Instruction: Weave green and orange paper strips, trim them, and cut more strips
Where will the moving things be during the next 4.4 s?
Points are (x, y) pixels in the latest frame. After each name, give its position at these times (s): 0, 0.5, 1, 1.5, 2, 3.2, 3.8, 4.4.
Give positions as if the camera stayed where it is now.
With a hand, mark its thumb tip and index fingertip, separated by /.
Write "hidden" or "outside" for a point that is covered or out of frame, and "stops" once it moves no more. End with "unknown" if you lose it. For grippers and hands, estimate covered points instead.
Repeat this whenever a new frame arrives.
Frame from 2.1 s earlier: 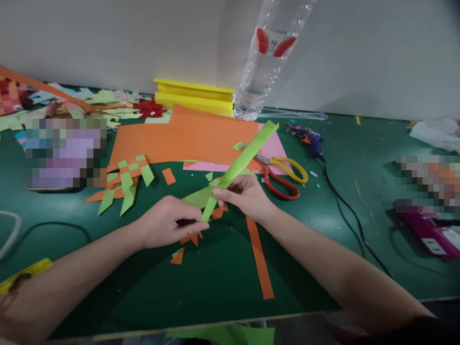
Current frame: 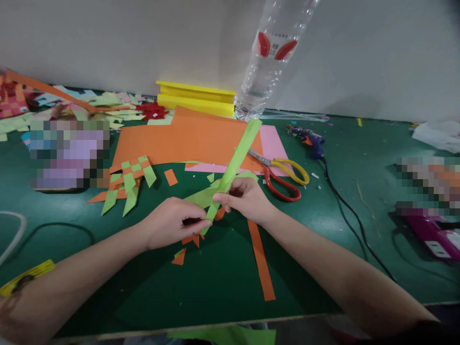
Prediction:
long folded green paper strip: (232, 171) (231, 172) (229, 175) (226, 182) (228, 181) (225, 186) (225, 193) (225, 199)
left hand: (209, 222)/(187, 232) (211, 227)/(190, 238) (211, 227)/(189, 238) (211, 231)/(188, 241) (212, 231)/(189, 241) (212, 233)/(190, 243) (215, 244)/(192, 255) (215, 253)/(195, 261)
right hand: (211, 201)/(226, 204) (210, 202)/(224, 206) (214, 194)/(224, 202) (217, 187)/(225, 197) (217, 186)/(228, 197) (223, 181)/(233, 191) (224, 178)/(235, 190) (228, 172)/(237, 186)

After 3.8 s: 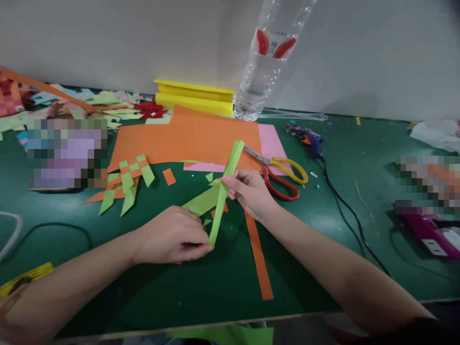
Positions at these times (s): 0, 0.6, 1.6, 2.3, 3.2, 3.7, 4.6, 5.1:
long folded green paper strip: (224, 192) (224, 198) (224, 212) (224, 218) (214, 161) (237, 163) (221, 169) (217, 188)
left hand: (213, 244)/(191, 254) (213, 252)/(194, 260) (215, 270)/(191, 280) (214, 275)/(191, 284) (204, 213)/(183, 230) (209, 221)/(181, 230) (216, 237)/(188, 246) (219, 254)/(193, 259)
right hand: (222, 177)/(234, 189) (226, 171)/(236, 185) (231, 167)/(239, 178) (236, 163)/(243, 179) (208, 219)/(213, 216) (209, 203)/(216, 205) (210, 204)/(219, 205) (214, 190)/(223, 196)

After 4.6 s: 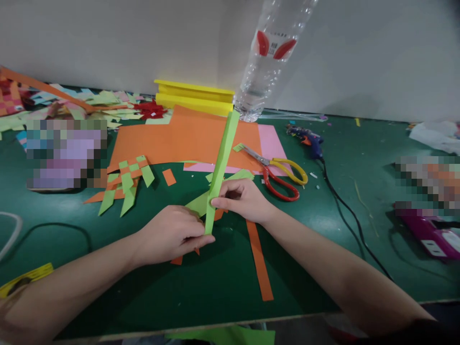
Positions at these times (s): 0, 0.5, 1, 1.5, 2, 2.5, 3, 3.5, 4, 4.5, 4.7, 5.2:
long folded green paper strip: (221, 170) (217, 189) (224, 208) (228, 222) (229, 233) (212, 238) (163, 185) (159, 179) (154, 184) (188, 221) (181, 228) (192, 217)
wide green paper strip: (203, 201) (203, 201) (203, 201) (203, 201) (203, 201) (206, 196) (202, 186) (201, 186) (203, 180) stops
orange paper scraps: hidden hidden hidden hidden hidden hidden (192, 245) (200, 241) (181, 217) (164, 196) stops
left hand: (216, 238)/(187, 246) (218, 255)/(192, 260) (224, 280)/(198, 275) (219, 294)/(204, 288) (214, 330)/(212, 283) (213, 243)/(221, 236) (210, 229)/(220, 210) (214, 245)/(230, 219) (198, 206)/(210, 185) (172, 169)/(175, 161) (179, 181)/(187, 168) (200, 212)/(206, 206)
right hand: (209, 205)/(219, 206) (213, 191)/(223, 197) (227, 174)/(233, 182) (234, 163)/(241, 174) (236, 160)/(246, 174) (237, 161)/(242, 171) (235, 164)/(239, 171) (233, 170)/(235, 174) (235, 172)/(235, 175) (232, 179)/(235, 184) (228, 186)/(232, 192) (232, 183)/(235, 189)

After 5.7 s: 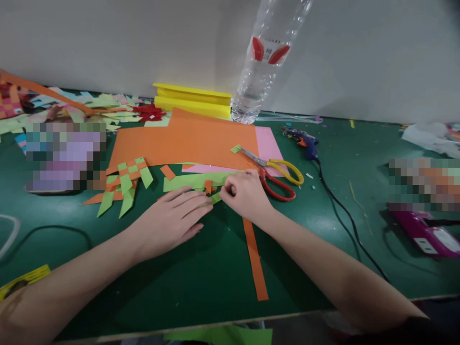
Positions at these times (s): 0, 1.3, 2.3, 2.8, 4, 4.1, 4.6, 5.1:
long folded green paper strip: (214, 199) (170, 212) (172, 211) (170, 210) (165, 214) stops
red and yellow handled scissors: (264, 165) (264, 165) (264, 165) (265, 165) (253, 188) (251, 193) (249, 198) (248, 199)
left hand: (204, 222)/(212, 210) (206, 249)/(219, 212) (208, 243)/(222, 212) (204, 224)/(216, 208) (197, 208)/(204, 205) (197, 209)/(205, 205) (192, 204)/(210, 201) (188, 204)/(213, 198)
right hand: (226, 188)/(232, 194) (235, 172)/(237, 185) (267, 176)/(276, 168) (266, 176)/(277, 169) (263, 206)/(261, 182) (263, 208)/(258, 185) (265, 208)/(255, 189) (266, 208)/(252, 188)

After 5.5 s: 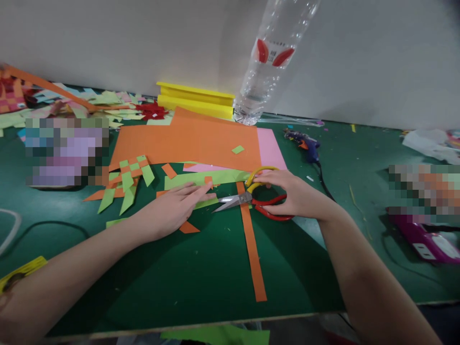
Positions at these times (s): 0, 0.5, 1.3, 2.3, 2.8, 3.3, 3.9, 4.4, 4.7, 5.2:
left hand: (191, 204)/(213, 186) (189, 204)/(214, 195) (201, 203)/(208, 188) (200, 202)/(214, 195) (199, 202)/(213, 197) (192, 201)/(213, 197) (192, 202)/(213, 197) (190, 200)/(213, 197) (188, 201)/(212, 197) (191, 200)/(210, 191)
right hand: (264, 206)/(249, 187) (265, 205)/(252, 187) (270, 202)/(261, 186) (265, 205)/(257, 185) (269, 206)/(255, 185) (266, 204)/(253, 183) (262, 207)/(250, 187) (260, 210)/(248, 189) (261, 210)/(248, 190) (265, 208)/(253, 189)

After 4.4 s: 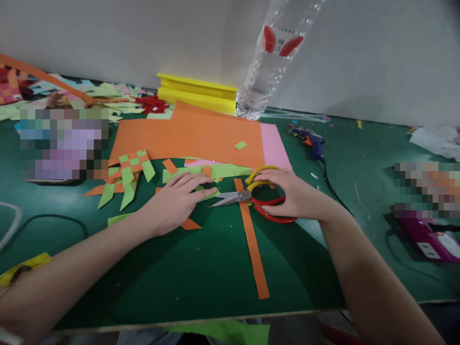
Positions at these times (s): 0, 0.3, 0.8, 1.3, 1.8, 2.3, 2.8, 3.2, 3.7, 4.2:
long folded green paper strip: (166, 206) (166, 206) (167, 206) (181, 200) (181, 200) (182, 199) (192, 204) stops
red and yellow handled scissors: (245, 196) (245, 197) (250, 195) (255, 186) (259, 188) (254, 193) (250, 197) stops
left hand: (191, 197)/(215, 193) (190, 197)/(214, 193) (192, 196)/(212, 188) (198, 199)/(205, 191) (193, 197)/(203, 186) (194, 195)/(203, 185) (204, 196)/(207, 185) (203, 197)/(212, 185) (197, 199)/(219, 194) (182, 199)/(217, 195)
right hand: (263, 207)/(251, 186) (264, 207)/(251, 187) (268, 205)/(256, 186) (267, 201)/(263, 179) (272, 202)/(265, 181) (270, 207)/(260, 186) (266, 208)/(255, 187) (265, 209)/(255, 188) (270, 206)/(255, 186) (268, 204)/(253, 183)

